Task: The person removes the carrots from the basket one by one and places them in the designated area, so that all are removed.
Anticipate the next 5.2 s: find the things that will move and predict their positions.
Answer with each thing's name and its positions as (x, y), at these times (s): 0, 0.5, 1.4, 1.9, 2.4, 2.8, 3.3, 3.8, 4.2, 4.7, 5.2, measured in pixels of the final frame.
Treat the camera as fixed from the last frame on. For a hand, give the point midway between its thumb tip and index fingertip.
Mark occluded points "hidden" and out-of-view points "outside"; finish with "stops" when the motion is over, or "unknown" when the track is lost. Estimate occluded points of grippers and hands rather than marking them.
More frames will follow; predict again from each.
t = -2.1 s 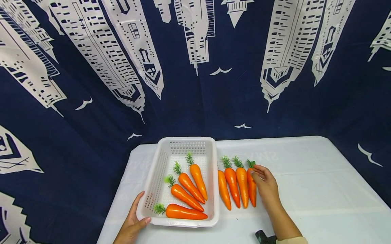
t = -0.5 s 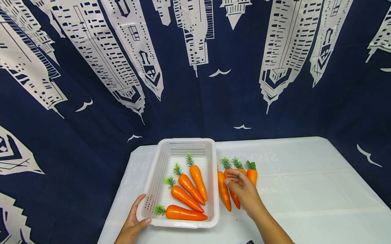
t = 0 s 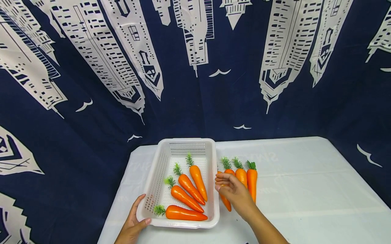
right hand: (220, 181) (210, 187) (192, 198) (186, 201) (183, 205) (180, 207) (178, 209) (178, 212) (177, 213) stops

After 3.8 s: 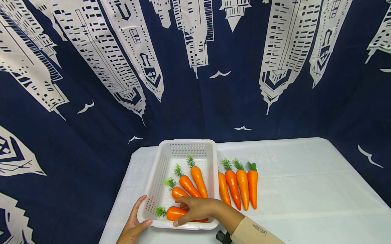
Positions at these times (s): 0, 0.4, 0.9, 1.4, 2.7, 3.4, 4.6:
orange toy carrot with green leaves: (180, 214) (180, 214) (178, 214) (178, 214) (175, 212) (176, 204) (184, 188)
right hand: (179, 213) (178, 214) (178, 214) (177, 217) (178, 211) (179, 202) (186, 186)

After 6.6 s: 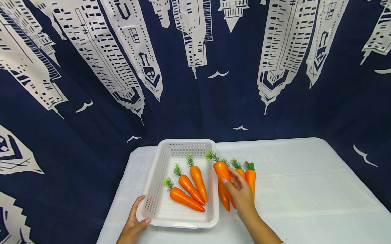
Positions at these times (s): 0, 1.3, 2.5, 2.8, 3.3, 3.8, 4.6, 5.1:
orange toy carrot with green leaves: (224, 176) (251, 173) (263, 182) (263, 182) (259, 185) stops
right hand: (229, 173) (257, 170) (270, 177) (270, 177) (268, 179) (268, 180) (270, 180) (272, 179)

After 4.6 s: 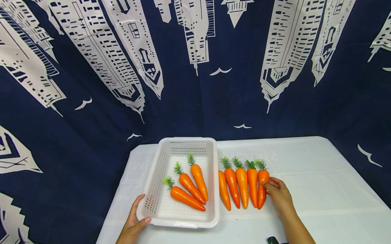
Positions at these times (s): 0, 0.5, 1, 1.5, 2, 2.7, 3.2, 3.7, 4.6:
right hand: (272, 180) (274, 178) (279, 176) (278, 175) (272, 173) (264, 171) (253, 171) (239, 173) (220, 179)

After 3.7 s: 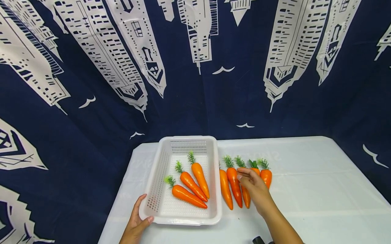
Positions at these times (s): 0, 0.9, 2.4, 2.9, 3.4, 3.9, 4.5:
right hand: (241, 172) (222, 178) (195, 181) (188, 181) (184, 185) (181, 189) (180, 195)

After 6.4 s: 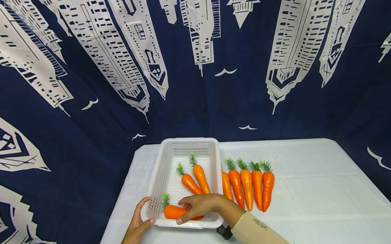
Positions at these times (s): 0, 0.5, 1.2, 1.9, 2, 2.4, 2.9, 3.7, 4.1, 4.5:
orange toy carrot with green leaves: (179, 213) (175, 213) (174, 213) (173, 211) (173, 211) (172, 210) (171, 206) (173, 196) (175, 190) (178, 185)
right hand: (183, 214) (182, 214) (183, 213) (184, 212) (184, 212) (183, 211) (181, 207) (183, 198) (185, 192) (187, 187)

